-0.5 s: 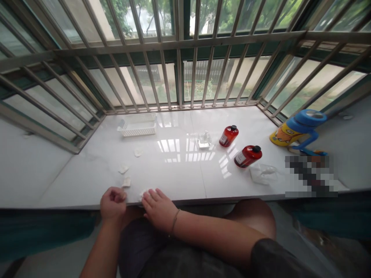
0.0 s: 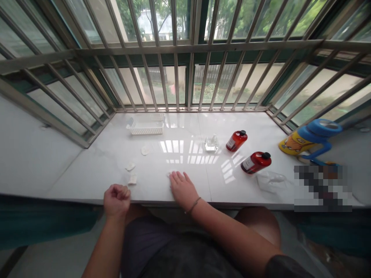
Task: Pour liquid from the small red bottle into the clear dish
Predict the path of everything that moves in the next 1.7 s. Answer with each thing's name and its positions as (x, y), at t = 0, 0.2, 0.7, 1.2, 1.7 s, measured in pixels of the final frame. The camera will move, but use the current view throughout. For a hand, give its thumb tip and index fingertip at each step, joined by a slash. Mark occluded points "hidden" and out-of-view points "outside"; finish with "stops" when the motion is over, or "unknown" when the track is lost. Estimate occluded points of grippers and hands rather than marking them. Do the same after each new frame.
white wiping tissue: (170, 176) (220, 174) (232, 174) (193, 178) (169, 168)
right hand: (172, 186)/(169, 176) (219, 185)/(218, 175) (229, 179)/(233, 173) (195, 188)/(192, 178) (169, 182)/(168, 171)

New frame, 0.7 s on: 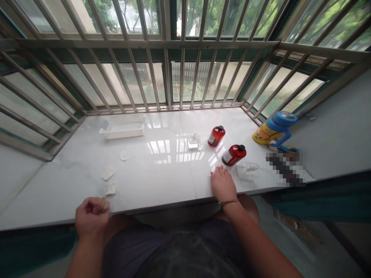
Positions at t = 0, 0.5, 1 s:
white wiping tissue: (214, 170) (177, 179) (152, 172)
right hand: (212, 175)/(215, 168) (179, 189)/(177, 179) (152, 186)/(151, 176)

